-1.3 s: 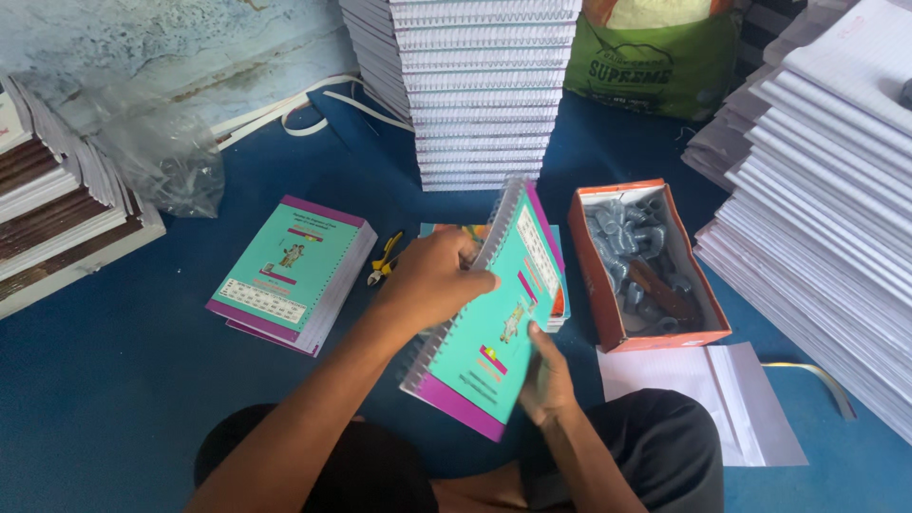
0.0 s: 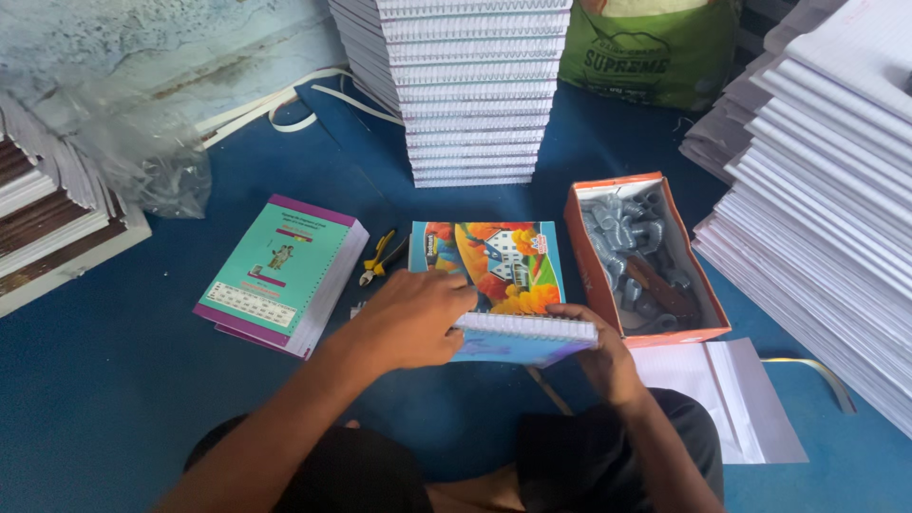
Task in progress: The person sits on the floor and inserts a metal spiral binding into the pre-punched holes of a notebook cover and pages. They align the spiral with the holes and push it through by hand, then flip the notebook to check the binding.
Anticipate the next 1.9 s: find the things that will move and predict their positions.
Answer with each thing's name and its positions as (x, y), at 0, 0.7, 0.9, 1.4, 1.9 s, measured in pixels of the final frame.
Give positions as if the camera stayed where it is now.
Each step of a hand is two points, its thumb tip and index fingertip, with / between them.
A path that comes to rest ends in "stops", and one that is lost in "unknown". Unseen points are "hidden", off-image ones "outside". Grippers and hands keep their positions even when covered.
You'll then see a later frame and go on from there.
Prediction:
left hand: (454, 331)/(455, 317) (470, 326)/(473, 307) (444, 326)/(443, 301) (422, 325)/(413, 296) (425, 325)/(412, 301)
right hand: (594, 326)/(552, 310) (567, 334)/(561, 301) (563, 341)/(557, 310) (554, 345)/(555, 320) (558, 328)/(555, 306)

